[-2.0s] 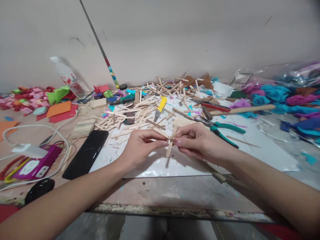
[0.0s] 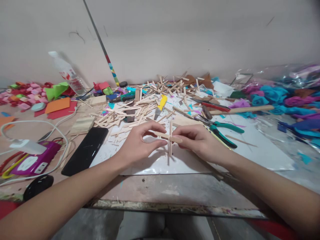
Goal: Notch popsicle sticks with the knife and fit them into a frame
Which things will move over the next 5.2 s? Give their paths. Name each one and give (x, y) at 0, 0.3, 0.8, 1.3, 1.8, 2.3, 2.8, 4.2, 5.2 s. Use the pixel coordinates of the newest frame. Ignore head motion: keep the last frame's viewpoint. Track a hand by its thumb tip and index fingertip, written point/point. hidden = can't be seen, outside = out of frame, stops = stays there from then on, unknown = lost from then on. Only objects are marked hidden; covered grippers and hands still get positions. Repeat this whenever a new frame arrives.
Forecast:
notched popsicle stick cross: (170, 139) (171, 140) (170, 140) (171, 134) (170, 141) (174, 143) (178, 144) (175, 153) (178, 139)
notched popsicle stick: (162, 135) (163, 136) (163, 138) (163, 131) (164, 135) (165, 139) (171, 140) (161, 152) (162, 137)
left hand: (168, 142)/(168, 135) (170, 142)/(168, 133) (169, 142)/(170, 137) (162, 134)/(168, 127) (171, 145)/(173, 137) (172, 146)/(174, 148) (173, 144)/(178, 144) (175, 144)/(169, 147) (172, 147)/(172, 150)
right hand: (170, 137)/(172, 146) (169, 138)/(172, 146) (170, 141)/(170, 147) (170, 135)/(173, 140) (173, 138)/(177, 145) (176, 145)/(178, 152) (174, 161)/(176, 159) (180, 152)/(176, 162) (182, 139)/(181, 152)

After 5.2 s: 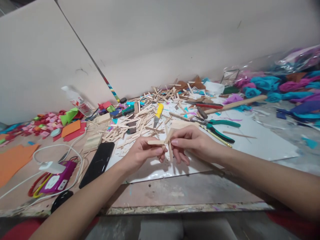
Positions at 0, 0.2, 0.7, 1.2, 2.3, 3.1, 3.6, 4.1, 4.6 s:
notched popsicle stick cross: (169, 142) (169, 147) (170, 146) (172, 154) (177, 143) (164, 140) (166, 141) (171, 142) (173, 130)
notched popsicle stick: (156, 143) (156, 148) (157, 146) (159, 157) (156, 123) (160, 137) (149, 125) (153, 124) (150, 124)
left hand: (164, 150)/(166, 153) (165, 151)/(166, 153) (165, 148)/(167, 152) (167, 151)/(167, 154) (158, 136)/(157, 137) (164, 142)/(162, 142) (154, 133)/(152, 135) (155, 134)/(154, 134) (151, 134)/(150, 135)
right hand: (169, 142)/(173, 154) (171, 148)/(172, 159) (170, 149)/(171, 161) (172, 153)/(182, 165) (177, 142)/(185, 150) (162, 142)/(164, 144) (164, 138)/(167, 143) (175, 140)/(172, 142) (172, 131)/(175, 132)

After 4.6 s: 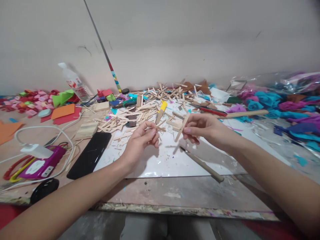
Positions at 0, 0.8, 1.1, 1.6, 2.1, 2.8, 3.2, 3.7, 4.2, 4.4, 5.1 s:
notched popsicle stick cross: (181, 130) (175, 137) (175, 138) (177, 139) (175, 137) (172, 143) (166, 144) (148, 146) (150, 145) (154, 141) (154, 133)
notched popsicle stick: (158, 120) (163, 139) (163, 140) (165, 142) (163, 136) (166, 141) (166, 141) (164, 142) (165, 140) (163, 136) (158, 131)
left hand: (158, 130)/(156, 131) (170, 142)/(167, 141) (171, 142)/(168, 143) (173, 144)/(170, 145) (164, 141)/(165, 135) (164, 135)/(159, 150) (164, 137)/(160, 152) (163, 135)/(161, 148) (163, 136)/(159, 151) (161, 132)/(157, 147) (156, 124)/(156, 139)
right hand: (180, 130)/(182, 132) (174, 139)/(174, 143) (174, 140)/(173, 145) (176, 140)/(174, 142) (175, 138)/(173, 141) (171, 147)/(175, 153) (169, 145)/(175, 152) (170, 148)/(177, 154) (168, 142)/(174, 150) (169, 142)/(175, 151) (173, 131)/(178, 142)

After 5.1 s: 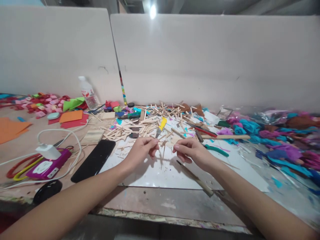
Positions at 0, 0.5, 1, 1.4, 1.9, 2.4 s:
notched popsicle stick cross: (165, 146) (175, 118) (175, 108) (174, 112) stops
notched popsicle stick: (160, 144) (173, 120) (176, 110) hidden hidden hidden
second popsicle stick cross: (156, 140) (156, 140) (156, 140) (156, 140) (162, 139) (168, 150)
left hand: (159, 138)/(157, 151) (163, 142)/(157, 153) (172, 161)/(163, 170) (170, 185)/(159, 184) (165, 153)/(158, 160) (164, 146)/(165, 149)
right hand: (173, 145)/(176, 155) (176, 115)/(175, 119) (174, 109)/(176, 110) (180, 117)/(182, 117) (164, 138)/(161, 140) (171, 151)/(170, 150)

